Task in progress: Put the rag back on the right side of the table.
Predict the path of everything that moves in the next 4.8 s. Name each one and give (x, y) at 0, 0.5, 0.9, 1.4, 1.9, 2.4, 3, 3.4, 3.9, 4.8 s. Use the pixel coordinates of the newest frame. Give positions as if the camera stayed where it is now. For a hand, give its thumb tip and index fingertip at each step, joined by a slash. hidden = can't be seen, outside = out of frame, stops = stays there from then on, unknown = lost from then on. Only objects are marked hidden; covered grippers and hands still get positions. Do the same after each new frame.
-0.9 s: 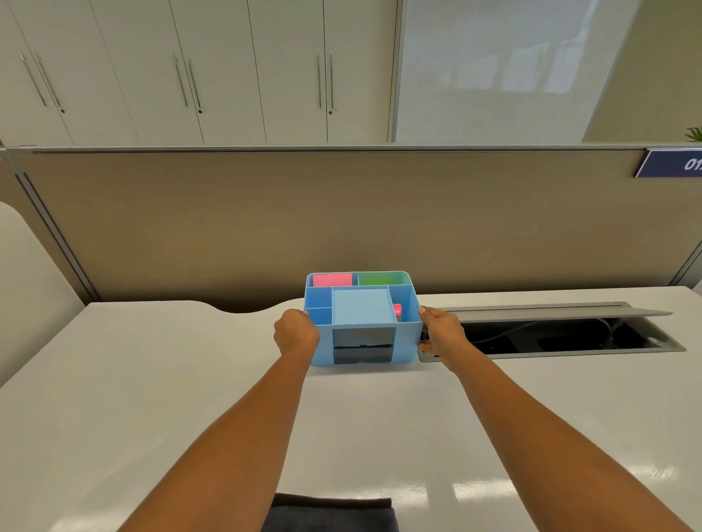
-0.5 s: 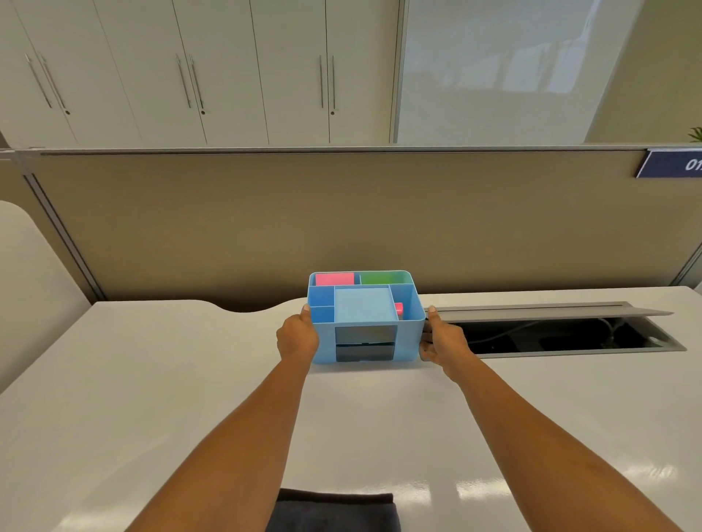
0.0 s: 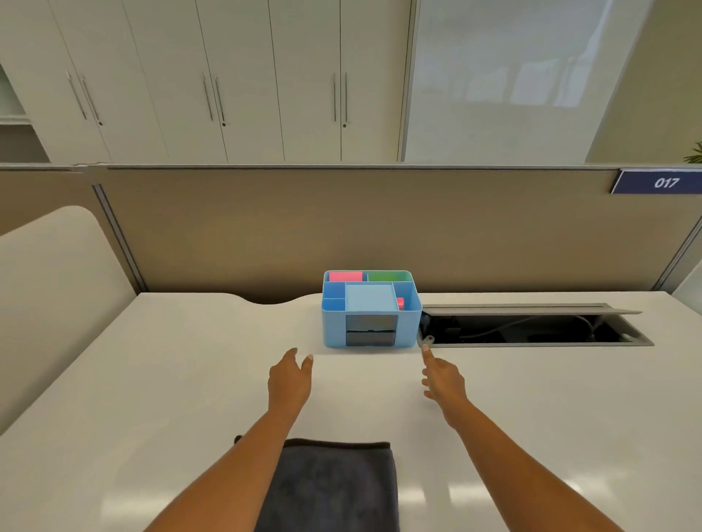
dark gray folded rag: (329, 494) (329, 494) (329, 494) (333, 486) (331, 494) (350, 523) (474, 518) (620, 451) outside outside
left hand: (309, 355)/(293, 348) (283, 471)/(268, 446) outside/(254, 500) outside/(252, 507) outside/(252, 502) outside/(277, 519) outside/(410, 488) (610, 461)/(570, 414) outside outside/(693, 354)
right hand: (425, 346)/(424, 368) (387, 444)/(402, 435) (374, 530)/(401, 500) outside/(389, 526) outside/(394, 522) outside outside/(565, 515) outside outside outside

